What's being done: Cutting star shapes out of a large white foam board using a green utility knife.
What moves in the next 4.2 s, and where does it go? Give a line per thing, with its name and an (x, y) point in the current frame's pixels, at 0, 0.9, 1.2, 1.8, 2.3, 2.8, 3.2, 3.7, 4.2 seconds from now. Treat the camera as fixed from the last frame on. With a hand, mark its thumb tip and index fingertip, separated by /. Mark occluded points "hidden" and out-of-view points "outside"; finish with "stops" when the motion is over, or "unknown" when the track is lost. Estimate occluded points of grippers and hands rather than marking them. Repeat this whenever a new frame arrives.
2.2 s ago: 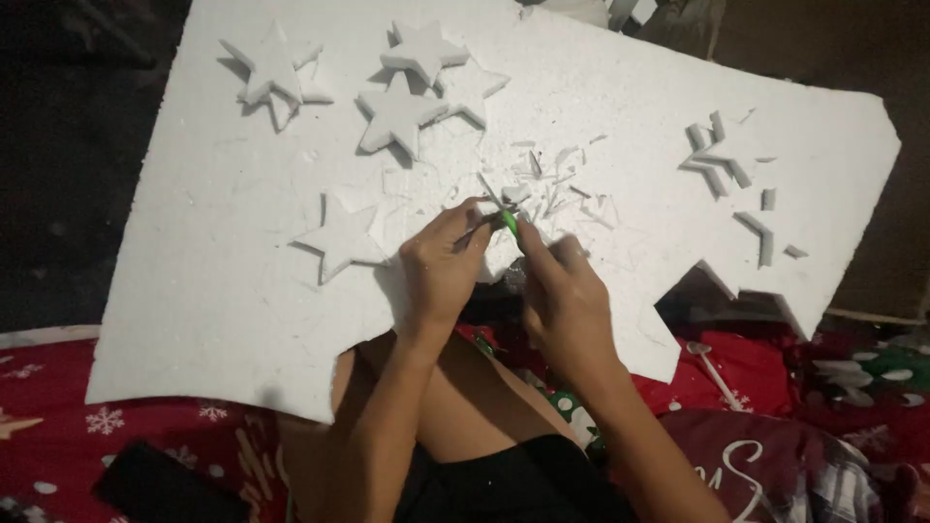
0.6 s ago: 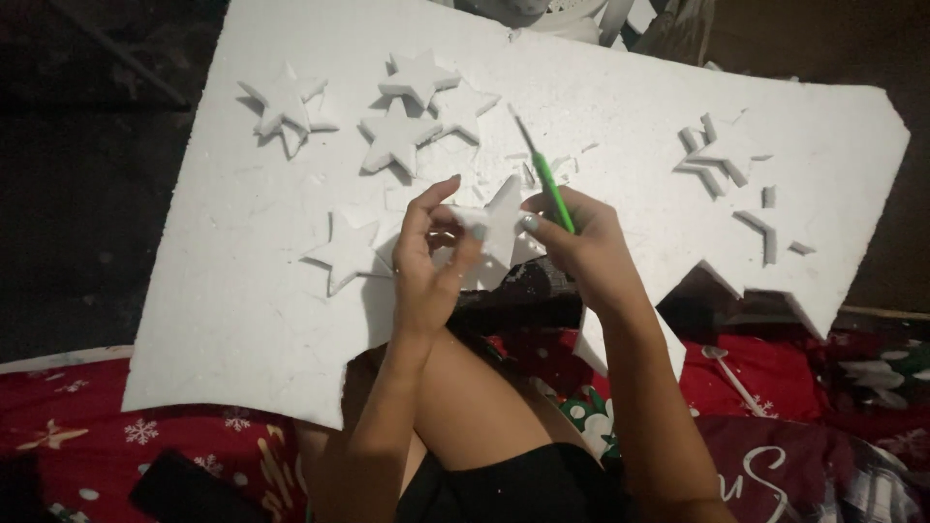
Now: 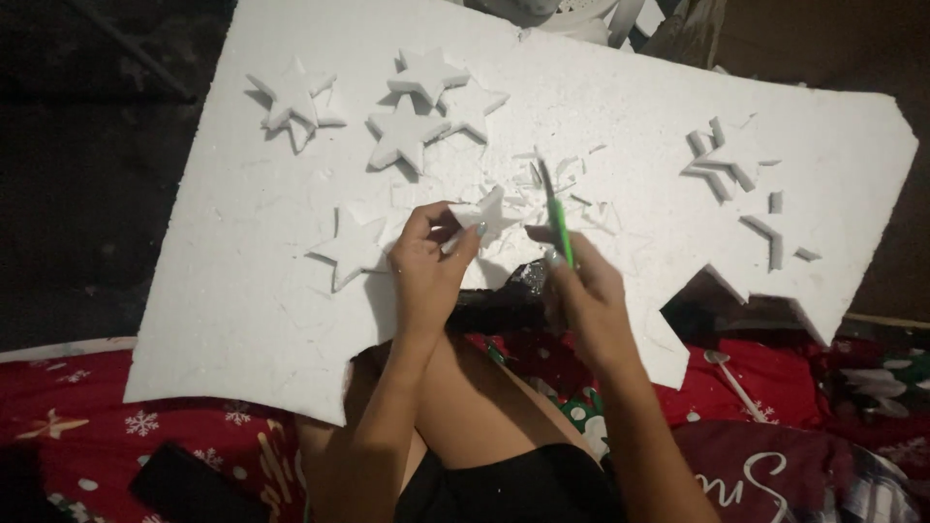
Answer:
green utility knife: (557, 215) (480, 244) (474, 237) (482, 239) (491, 248) (487, 240) (489, 233) stops
left hand: (476, 231)/(462, 211) (480, 236)/(468, 227) (482, 236)/(470, 233) (481, 237)/(474, 231) stops
right hand: (550, 256)/(533, 238) (505, 290)/(486, 243) (499, 282)/(482, 238) (506, 283)/(490, 237) (517, 291)/(499, 244) (511, 285)/(496, 238) (513, 278)/(496, 233) (513, 284)/(498, 240) (511, 277)/(500, 234)

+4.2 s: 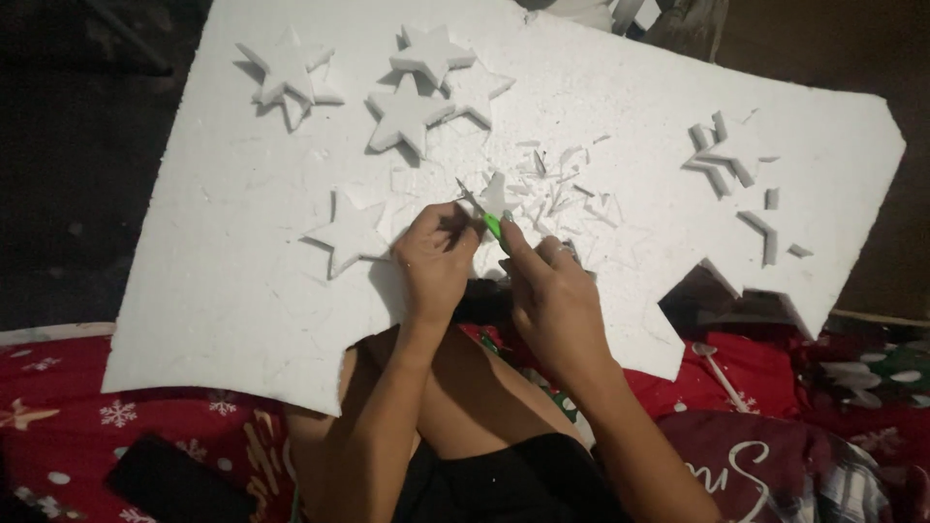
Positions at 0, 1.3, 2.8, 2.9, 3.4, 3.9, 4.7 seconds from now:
green utility knife: (491, 222) (520, 204) (514, 216) (515, 216) (499, 212) (555, 179) (562, 179)
white foam star: (491, 198) (480, 207) (473, 206) (476, 207) (476, 206) (491, 207) (521, 232)
left hand: (473, 228)/(475, 215) (479, 220)/(466, 211) (473, 217)/(464, 200) (475, 217)/(464, 200) (475, 220)/(466, 202) (478, 218)/(457, 187) (500, 181)/(495, 202)
right hand: (511, 268)/(501, 223) (543, 239)/(529, 206) (545, 247)/(529, 221) (546, 241)/(530, 216) (526, 237)/(512, 215) (575, 227)/(570, 186) (541, 224)/(548, 222)

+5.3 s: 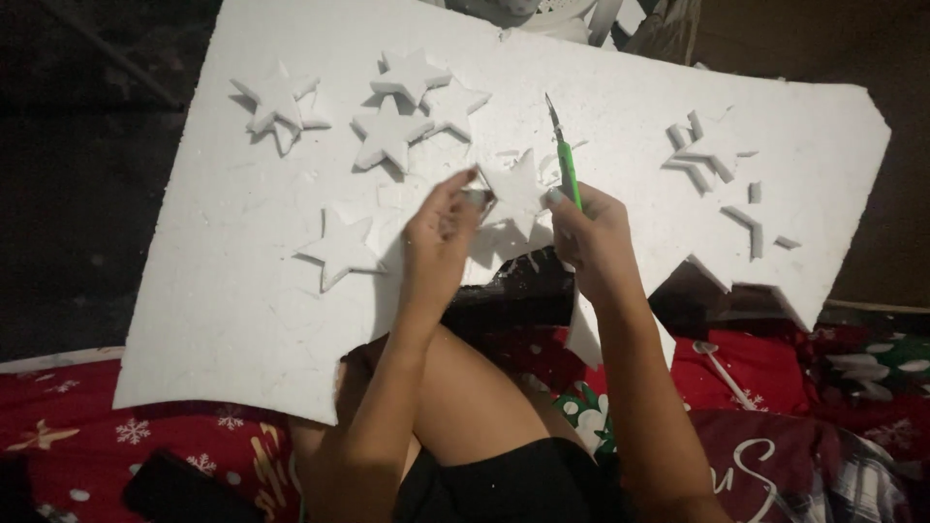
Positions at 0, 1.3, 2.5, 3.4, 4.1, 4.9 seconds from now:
green utility knife: (565, 158) (558, 165) (564, 166) (563, 176) (578, 174) (543, 234)
white foam star: (517, 193) (513, 207) (508, 188) (510, 211) (518, 204) (491, 201)
left hand: (477, 198)/(475, 178) (480, 222)/(477, 224) (519, 235)/(477, 191) (483, 214)/(483, 217) (460, 198)/(480, 204) (486, 221)/(479, 196)
right hand: (547, 196)/(551, 213) (545, 207)/(544, 221) (539, 198)/(538, 221) (544, 212)/(542, 232) (555, 209)/(550, 218) (569, 281)/(552, 236)

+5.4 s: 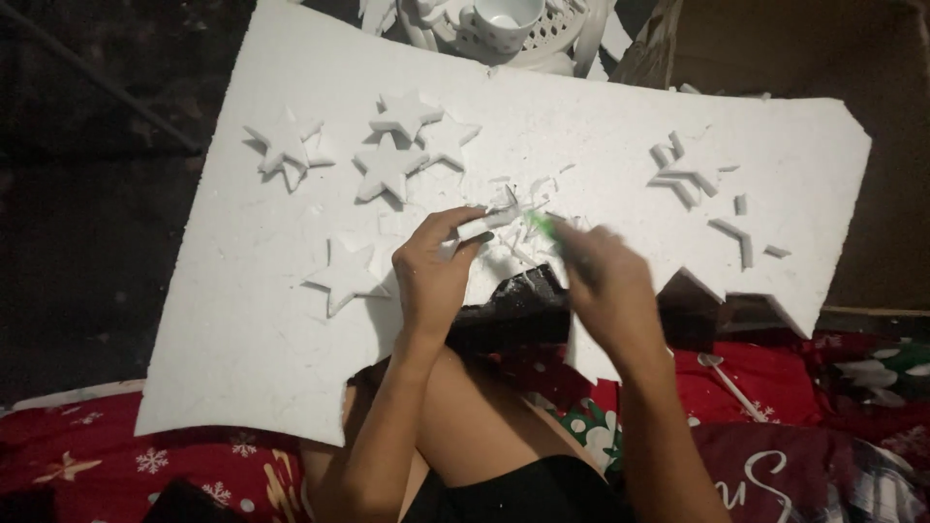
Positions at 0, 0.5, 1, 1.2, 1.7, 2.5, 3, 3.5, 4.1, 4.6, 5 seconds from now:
green utility knife: (542, 224) (600, 192) (586, 216) (587, 221) (596, 222) (580, 208) (583, 212) (637, 195) (629, 209) (647, 207) (637, 194)
white foam star: (491, 221) (480, 229) (242, 112) (277, 121) (271, 129) stops
white foam star: (388, 166) (388, 166) (388, 166) (388, 166) (384, 151) (517, 224) (520, 224) (575, 185) (580, 194) (581, 205) (569, 204)
left hand: (487, 236)/(481, 214) (480, 238)/(475, 217) (254, 119)/(195, 93) (252, 111)/(200, 97) (404, 188)/(365, 134) (490, 280)/(430, 212) (489, 272)/(490, 269) (500, 231)/(504, 230) (531, 229)/(521, 237) (555, 262)/(530, 231) (474, 213)/(474, 182)
right hand: (565, 263)/(548, 224) (610, 235)/(610, 193) (606, 259)/(602, 215) (604, 262)/(602, 223) (607, 270)/(604, 224) (549, 245)/(549, 242) (554, 248)/(551, 249) (595, 222)/(598, 231) (586, 239)/(586, 243) (606, 243)/(601, 252) (600, 234)/(601, 242)

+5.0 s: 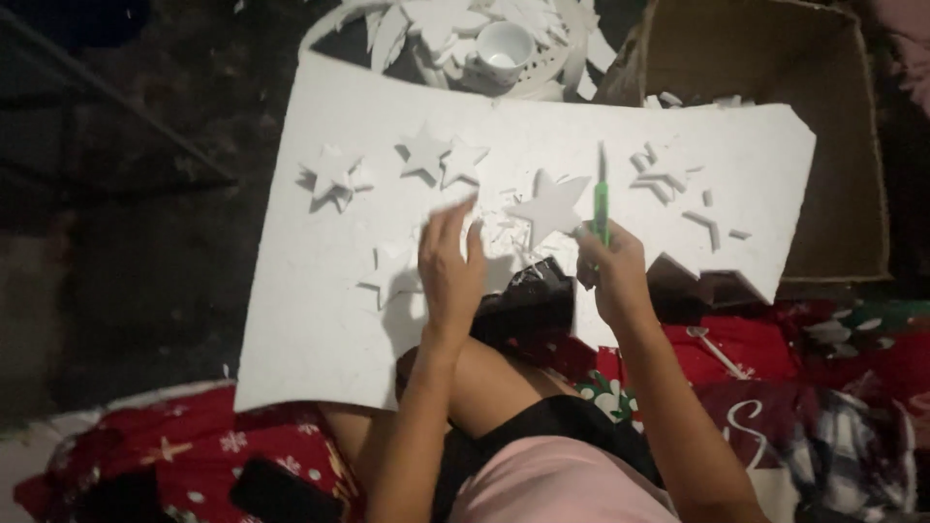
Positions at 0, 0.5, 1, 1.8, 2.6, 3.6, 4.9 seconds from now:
green utility knife: (602, 196) (557, 198) (551, 198) (528, 215) (541, 199) (553, 154) (527, 241)
white foam star: (551, 208) (514, 233) (510, 223) (330, 231) stops
white foam star: (424, 151) (424, 151) (424, 151) (424, 151) (418, 145) (489, 202) (473, 206)
left hand: (480, 221)/(477, 198) (484, 210)/(494, 210) (494, 214)/(490, 206) (325, 244)/(299, 230) (430, 183)/(392, 130) (457, 217)/(463, 216) (457, 233)/(463, 217)
right hand: (577, 229)/(579, 235) (552, 239)/(551, 240) (543, 235)/(547, 234) (528, 242)/(525, 237) (529, 230)/(526, 226) (530, 194)/(530, 200) (560, 298)/(541, 239)

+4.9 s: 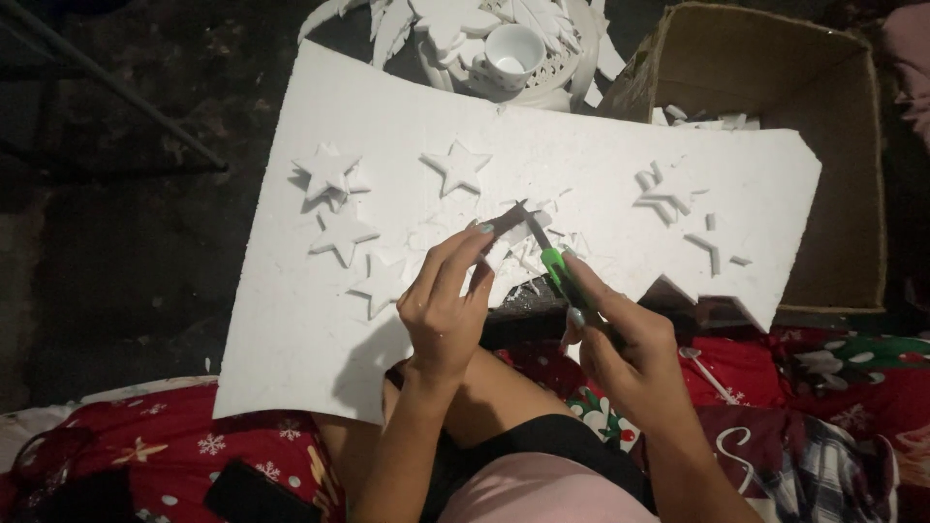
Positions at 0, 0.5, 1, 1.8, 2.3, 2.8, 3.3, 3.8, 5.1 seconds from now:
green utility knife: (554, 261) (534, 266) (524, 264) (525, 264) (514, 246) (556, 217) (526, 214) (567, 196) (557, 210)
white foam star: (506, 227) (508, 224) (503, 220) (509, 222) (505, 221) (509, 214) (512, 232) (515, 237) (522, 249)
left hand: (479, 247)/(490, 233) (471, 247)/(484, 234) (467, 236)/(480, 228) (478, 250)/(480, 231) (479, 234)/(487, 233) (490, 230)/(496, 223) (507, 236)/(518, 233) (503, 250)/(513, 257) (503, 248)/(503, 231)
right hand: (583, 325)/(569, 262) (563, 323)/(550, 263) (559, 324)/(543, 260) (564, 330)/(538, 271) (548, 299)/(520, 253) (572, 261)/(565, 216) (545, 238)/(539, 227) (559, 218)/(560, 227) (531, 254)/(538, 244)

